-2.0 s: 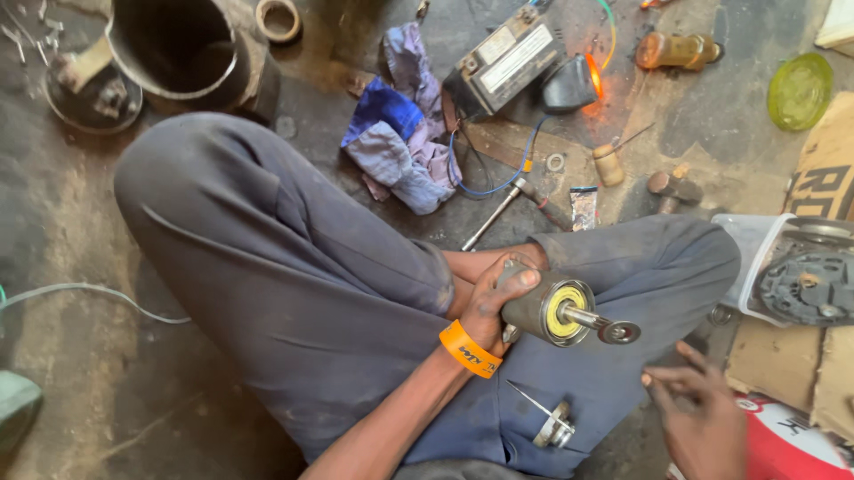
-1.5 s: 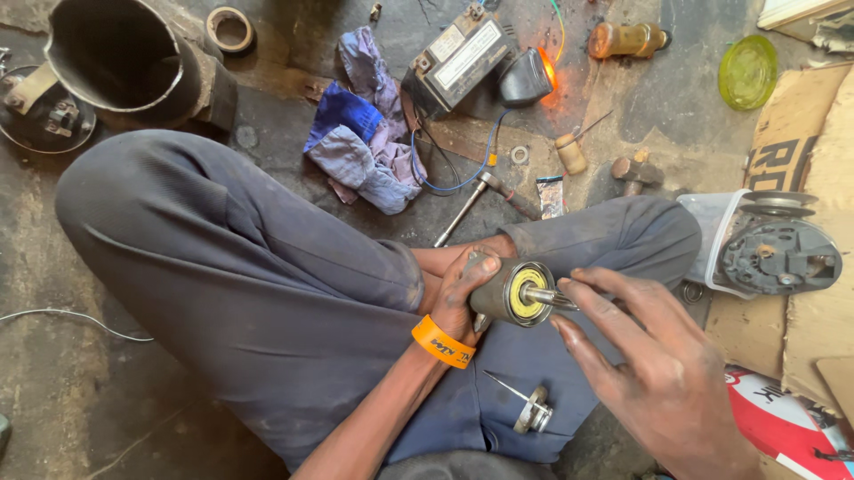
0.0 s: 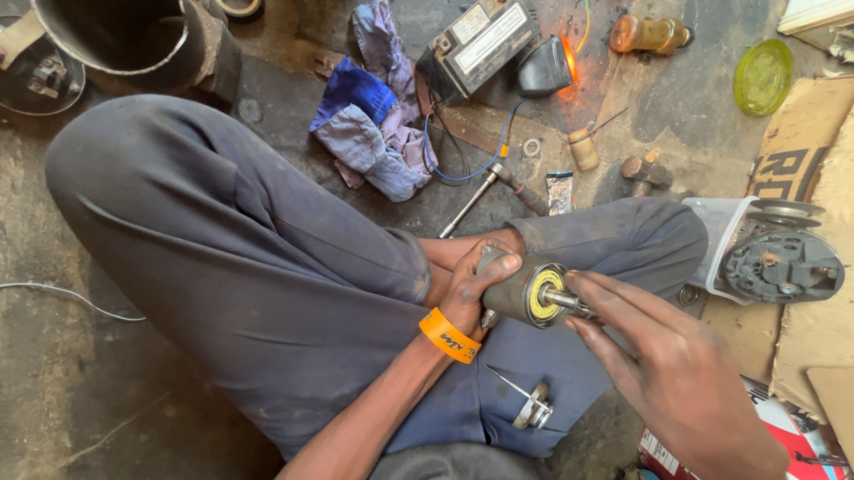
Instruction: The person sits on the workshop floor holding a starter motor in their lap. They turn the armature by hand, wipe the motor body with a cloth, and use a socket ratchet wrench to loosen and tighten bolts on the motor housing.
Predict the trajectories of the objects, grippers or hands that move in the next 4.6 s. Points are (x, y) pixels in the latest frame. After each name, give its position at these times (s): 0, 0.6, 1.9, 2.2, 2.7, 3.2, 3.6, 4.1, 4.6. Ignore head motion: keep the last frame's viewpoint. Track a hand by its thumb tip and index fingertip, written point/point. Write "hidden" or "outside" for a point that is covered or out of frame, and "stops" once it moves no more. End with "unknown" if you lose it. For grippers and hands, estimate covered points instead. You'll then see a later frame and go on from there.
starter motor: (526, 291) (527, 294) (525, 297) (527, 299) (529, 303) stops
motor end cap with long bolt: (532, 408) (532, 408) (552, 411) (709, 408) (652, 371) (630, 344) (609, 342) (582, 327) (581, 324)
left hand: (510, 259)/(512, 258) (515, 261)/(516, 260) (502, 260)/(513, 262) (507, 261)/(514, 264) (515, 271)/(518, 267) (518, 272)/(520, 267) (524, 279)/(522, 268) stops
right hand: (579, 334)/(575, 281) (579, 335)/(581, 292) (525, 432)/(554, 377) (666, 431)/(727, 362) (610, 404)/(673, 320) (590, 370)/(648, 301) (578, 368)/(623, 299) (551, 352)/(600, 287) (551, 352)/(598, 285)

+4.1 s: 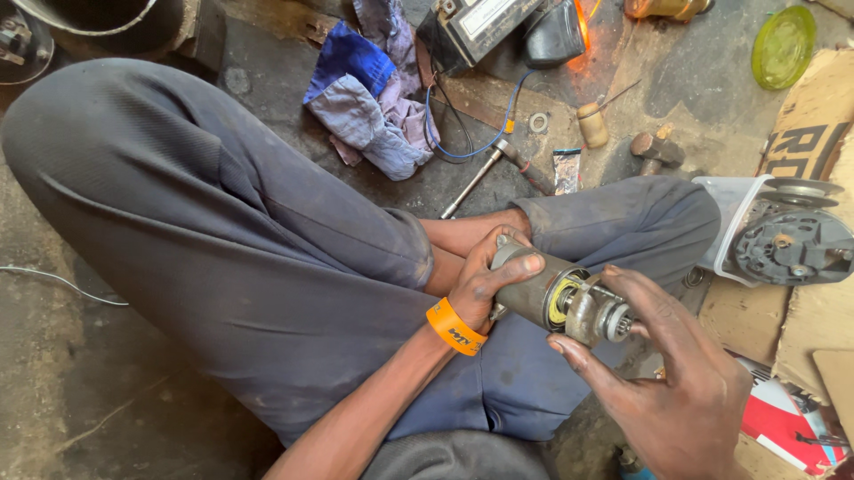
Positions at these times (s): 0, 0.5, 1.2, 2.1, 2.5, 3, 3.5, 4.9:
left hand: (531, 260)/(527, 251) (533, 261)/(527, 251) (535, 258)/(527, 251) (546, 269)/(535, 256) (555, 279)/(537, 258) stops
right hand: (561, 338)/(615, 271) (560, 337)/(611, 269) (570, 346)/(617, 256) (626, 321)/(638, 291) (606, 315)/(623, 294) (613, 315)/(628, 297) (612, 304)/(621, 294) (621, 332)/(639, 289)

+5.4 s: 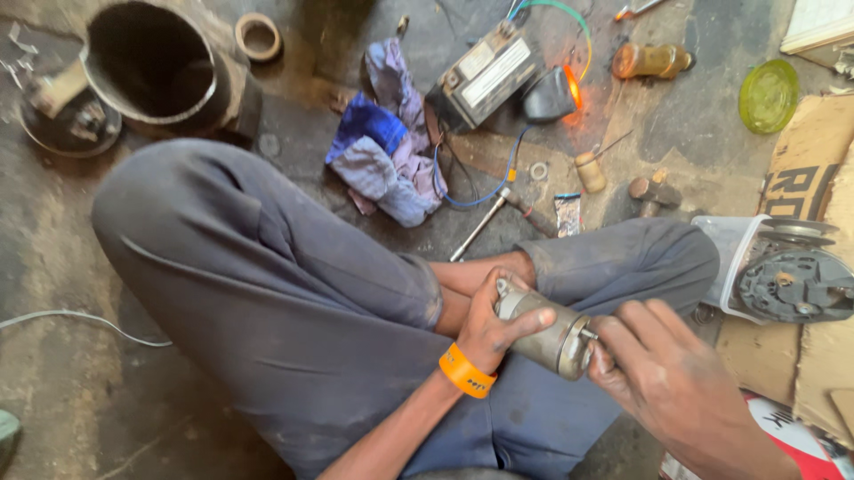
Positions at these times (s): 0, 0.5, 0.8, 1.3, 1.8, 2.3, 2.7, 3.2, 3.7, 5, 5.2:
starter motor: (544, 333) (528, 319) (484, 266) (430, 242) (438, 237) (450, 230) (458, 227) (457, 217) (465, 224) (478, 233) (481, 232)
motor end cap with long bolt: (576, 348) (544, 328) (490, 278) (435, 252) (446, 246) (463, 230) (475, 228) (473, 216) (481, 219) (499, 228) (502, 228)
long through bolt: hidden hidden hidden hidden hidden hidden hidden hidden (545, 257) (519, 270) (511, 272)
left hand: (547, 318)/(528, 297) (505, 279)/(518, 281) (438, 231)/(478, 219) (382, 208)/(426, 196) (390, 205)/(428, 194) (406, 197)/(434, 194) (416, 197)/(436, 193) (412, 189)/(438, 192) (421, 191)/(448, 188) (440, 200)/(471, 200) (442, 200)/(472, 199)
right hand: (593, 361)/(596, 328) (617, 328)/(659, 301) (573, 345)/(576, 324) (597, 56)/(617, 36) outside outside outside outside (612, 258)/(602, 237) (531, 287)/(529, 250) (538, 285)/(530, 258)

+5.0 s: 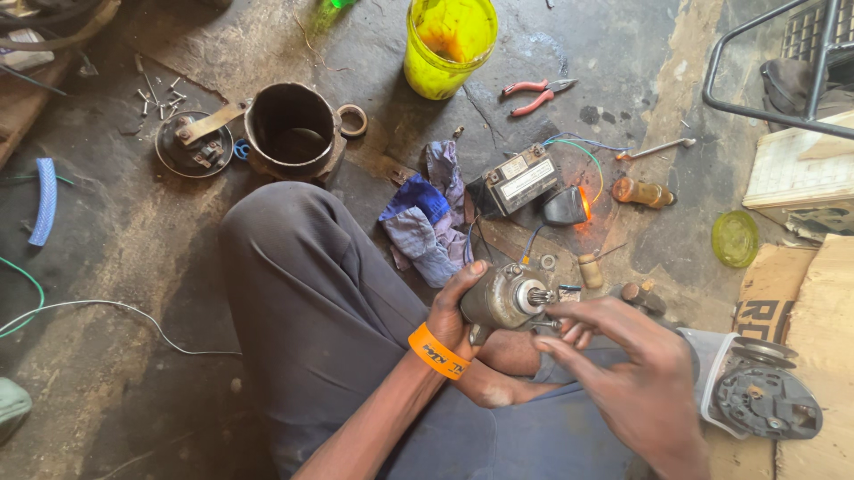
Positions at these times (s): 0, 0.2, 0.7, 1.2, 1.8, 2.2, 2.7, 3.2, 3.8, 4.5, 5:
starter motor: (503, 297) (506, 297) (508, 303) (520, 312) (529, 320) (534, 327) (535, 336) (501, 312) (496, 305) (526, 332) (535, 345)
motor end cap with long bolt: (522, 296) (524, 296) (529, 302) (542, 312) (559, 326) (574, 337) (562, 343) (511, 311) (508, 306) (546, 335) (560, 350)
long through bolt: (543, 325) (538, 325) (539, 329) (555, 338) (571, 349) (571, 358) (571, 369) hidden hidden (559, 359) (569, 377)
socket ratchet wrench: (519, 277) (519, 277) (519, 277) (519, 277) (519, 277) (519, 277) (519, 277) (519, 277) (523, 275) (711, 364) (654, 346)
left hand: (477, 264)/(500, 270) (478, 264)/(501, 269) (484, 268)/(502, 272) (495, 279)/(504, 283) (519, 293)/(507, 291) (535, 312)/(506, 290) (521, 300)/(520, 303) (473, 281)/(499, 285) (463, 273)/(489, 272) (505, 295)/(510, 297) (520, 306)/(521, 309)
right hand: (552, 340)/(553, 310) (558, 339)/(555, 315) (543, 338)/(547, 324) (606, 320)/(613, 296) (572, 314)/(568, 290) (562, 367)/(574, 298) (626, 377)/(661, 328) (615, 431)/(635, 418) (519, 282)/(517, 248) (743, 386)/(741, 358) (712, 384)/(698, 343)

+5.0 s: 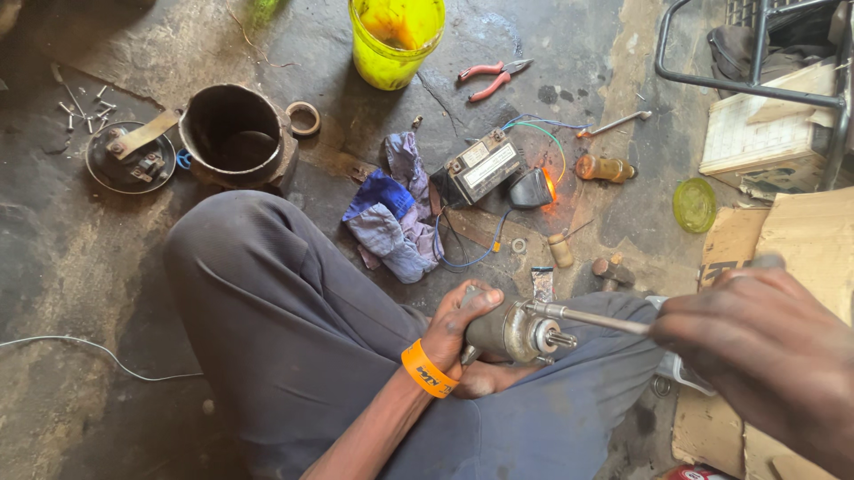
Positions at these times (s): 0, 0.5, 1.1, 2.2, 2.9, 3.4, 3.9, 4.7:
starter motor: (510, 332) (509, 321) (515, 331) (535, 370) (522, 345) hidden hidden (519, 351)
motor end cap with long bolt: (534, 335) (533, 323) (542, 336) (563, 379) hidden hidden hidden (540, 359)
long through bolt: (544, 360) (546, 348) (552, 363) (566, 408) hidden hidden hidden hidden
socket ratchet wrench: (621, 324) (643, 322) (673, 335) (641, 384) (573, 349) (577, 350) (579, 351) (500, 415)
left hand: (491, 295)/(493, 298) (492, 288)/(491, 296) (504, 297)/(497, 303) (532, 337)/(517, 339) (535, 330)/(530, 335) unknown
right hand: (676, 357)/(659, 319) (674, 372)/(645, 312) (708, 380)/(687, 313) (689, 448)/(680, 392) (632, 352)/(624, 330) unknown

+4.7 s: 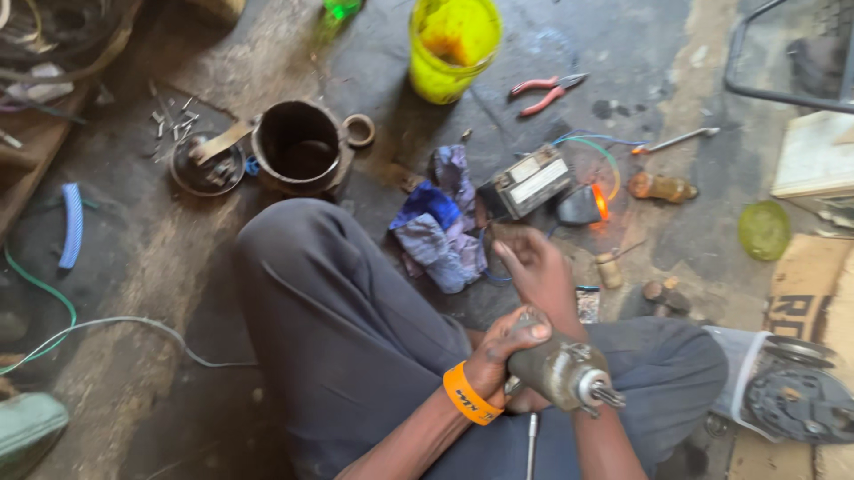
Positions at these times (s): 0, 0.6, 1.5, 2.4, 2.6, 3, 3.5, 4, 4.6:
starter motor: (560, 372) (535, 341) (537, 340) (534, 368) (538, 363) (530, 346) (501, 338) (496, 345) (559, 417)
motor end cap with long bolt: (582, 383) (555, 348) (555, 350) (542, 386) (551, 375) (543, 356) (507, 351) (503, 350) (582, 426)
blue wire with yellow tape: (545, 267) (549, 270) (561, 261) (548, 260) (545, 259) (529, 248) (552, 264) stops
thin black wire: hidden (519, 252) (504, 266) (516, 246) (508, 243) (510, 237) hidden hidden hidden
left hand: (540, 326)/(546, 327) (511, 305)/(526, 306) (516, 306)/(525, 309) (531, 312)/(552, 326) (531, 311)/(539, 325) (518, 300)/(524, 311) (490, 285)/(512, 297) (483, 302)/(519, 285) (501, 352)/(527, 328)
right hand: (500, 252)/(508, 248) (572, 308)/(580, 294) (569, 299)/(564, 294) (564, 246)/(588, 253) (552, 241)/(572, 252) (573, 226)/(582, 238) (608, 275)/(631, 262) (596, 433)/(643, 421) (510, 439)/(557, 376)

